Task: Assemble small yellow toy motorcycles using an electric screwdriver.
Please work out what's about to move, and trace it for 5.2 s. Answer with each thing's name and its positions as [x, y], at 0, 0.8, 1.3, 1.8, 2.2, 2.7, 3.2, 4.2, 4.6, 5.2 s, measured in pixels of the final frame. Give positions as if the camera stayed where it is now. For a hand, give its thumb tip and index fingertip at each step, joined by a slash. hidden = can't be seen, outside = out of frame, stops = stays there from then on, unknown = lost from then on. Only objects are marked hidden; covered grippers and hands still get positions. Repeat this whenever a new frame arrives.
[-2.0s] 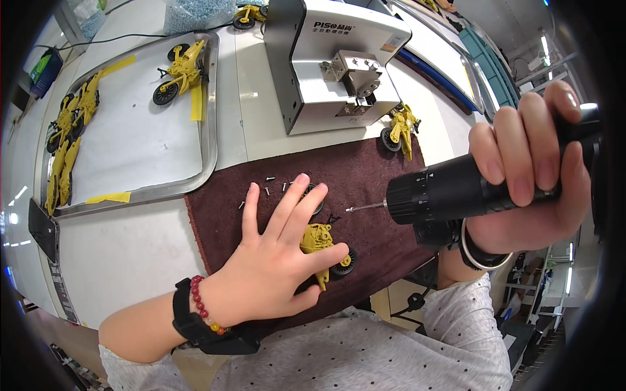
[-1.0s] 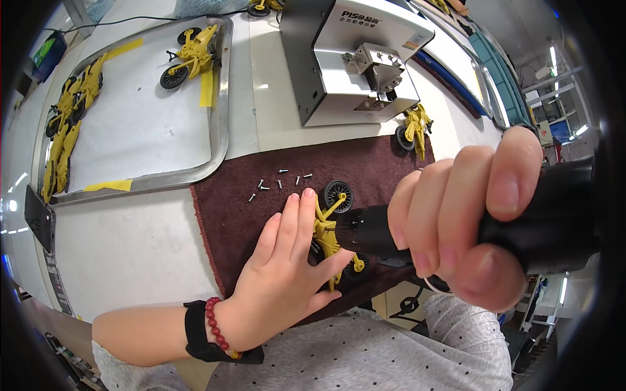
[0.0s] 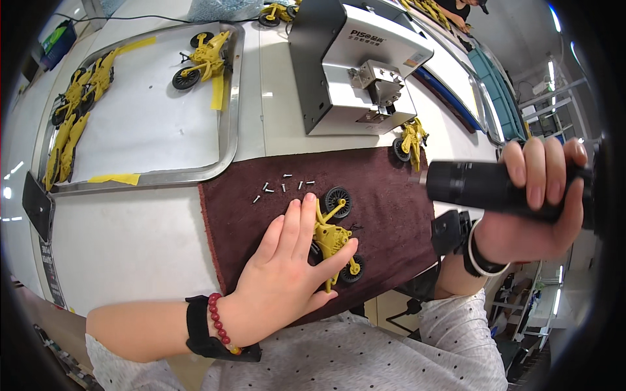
black electric screwdriver: [518, 189] [498, 106] [499, 105] [488, 86] [471, 176] [459, 169] [458, 166] [506, 243] [473, 247] [444, 236]
yellow toy motorcycle: [332, 239] [329, 240] [327, 240] [326, 239] [329, 241] [331, 242] [331, 240] [316, 246] [316, 256] [269, 352]
right hand: [576, 190]/[579, 158] [532, 84]/[526, 53] [534, 85]/[530, 53] [510, 43]/[498, 13] [503, 171]/[512, 121] [465, 157]/[466, 97] [431, 159]/[450, 135] [525, 252]/[533, 223] [497, 240]/[499, 222] [469, 221]/[467, 205]

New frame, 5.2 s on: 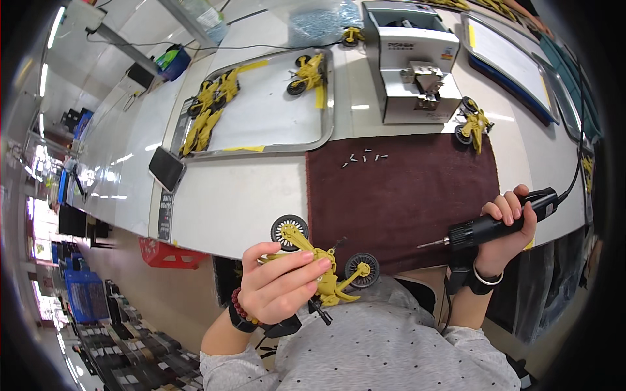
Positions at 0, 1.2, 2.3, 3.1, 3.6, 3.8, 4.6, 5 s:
black electric screwdriver: [504, 220] [489, 220] [490, 189] [518, 200] [537, 207] [537, 230] [550, 174] [546, 219]
left hand: [317, 279]/[311, 285] [209, 266]/[211, 260] [248, 264]/[248, 264] [317, 262]/[317, 259] [309, 255]/[311, 253] [296, 275]/[298, 272] [318, 233]/[319, 235] [293, 277]/[294, 274]
right hand: [528, 206]/[525, 188] [506, 198]/[502, 189] [506, 162]/[503, 167] [533, 173]/[527, 170] [556, 184]/[553, 176] [562, 203]/[558, 200] [558, 148]/[553, 143] [572, 207]/[571, 193]

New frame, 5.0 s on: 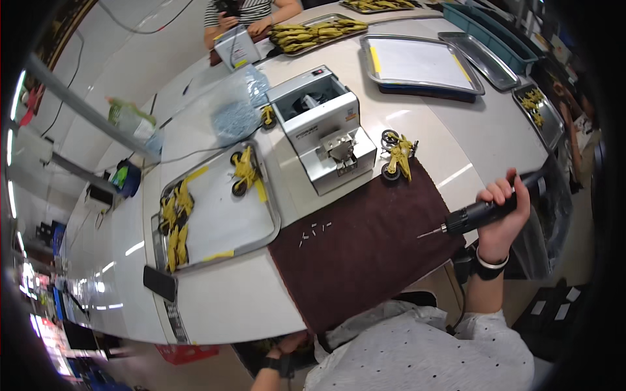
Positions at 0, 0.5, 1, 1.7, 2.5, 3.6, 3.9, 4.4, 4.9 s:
black electric screwdriver: [494, 205] [502, 214] [509, 219] [502, 226] [505, 223] [383, 113] [378, 114] [446, 215] [440, 246]
yellow toy motorcycle: [245, 170] [245, 170] [273, 200] [352, 244] [360, 254] stops
left hand: [302, 334]/[303, 331] [241, 204]/[238, 176] [281, 235]/[283, 203] [356, 280]/[363, 246] [363, 280]/[362, 262] [365, 274]/[365, 248] [365, 275]/[365, 250] [372, 304]/[364, 264] [380, 287]/[387, 256]
right hand: [518, 180]/[513, 169] [519, 196]/[514, 182] [527, 199]/[523, 185] [531, 206]/[526, 189] [532, 207]/[530, 188] [363, 90]/[365, 70] [348, 98]/[354, 76] [474, 220]/[476, 178] [452, 264]/[467, 217]

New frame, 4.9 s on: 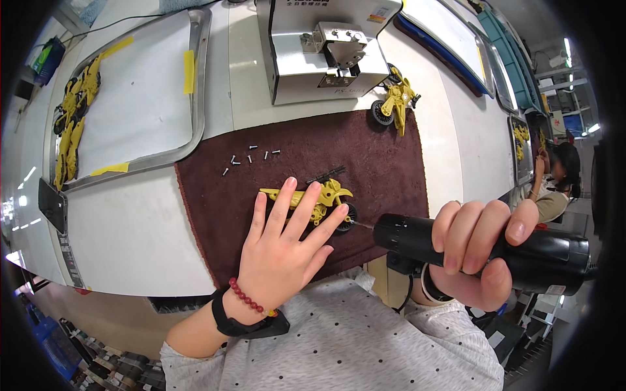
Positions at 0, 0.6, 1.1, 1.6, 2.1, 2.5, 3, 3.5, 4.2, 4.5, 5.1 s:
black electric screwdriver: [476, 249] [454, 253] [449, 261] [504, 69] [475, 41] [478, 44] [450, 9] [463, 174] [445, 193] [434, 187] [512, 79]
right hand: [494, 285]/[523, 228] [444, 278]/[487, 239] [414, 288]/[461, 260] unknown

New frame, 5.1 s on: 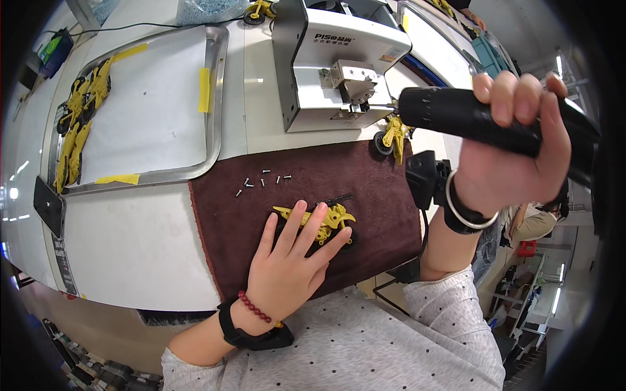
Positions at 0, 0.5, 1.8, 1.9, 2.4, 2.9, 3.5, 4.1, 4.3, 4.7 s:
black electric screwdriver: [499, 122] [472, 96] [425, 250] [426, 254] [414, 276] [408, 279] [450, 260] [483, 110] [481, 104] [476, 109]
left hand: [320, 263]/[349, 233] [320, 263]/[348, 233] [324, 262]/[325, 251] [325, 262]/[325, 250] [324, 263]/[328, 248] [323, 264]/[330, 247] [325, 260]/[343, 235] [326, 266]/[336, 224] [327, 267]/[336, 224] unknown
right hand: [553, 115]/[551, 77] [497, 69]/[486, 33] [395, 275]/[436, 228] [390, 279]/[434, 235] [388, 312]/[429, 275] [378, 315]/[414, 288] [466, 298]/[498, 263] [508, 95]/[511, 55] [504, 86]/[499, 42] [486, 95]/[497, 56]

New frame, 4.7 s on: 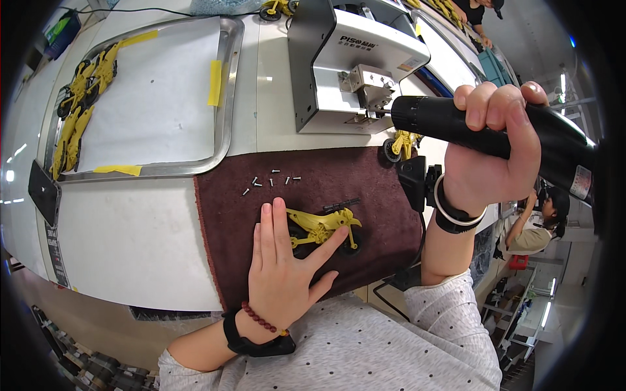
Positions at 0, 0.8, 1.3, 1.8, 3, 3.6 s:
black electric screwdriver: [496, 130] [499, 159] [414, 274] [387, 286] [521, 174] [494, 115]
right hand: [507, 119]/[520, 83] [539, 144]/[543, 100] [402, 313]/[446, 260] [359, 322]/[403, 279] [561, 177]/[574, 143] [511, 94]/[512, 57]

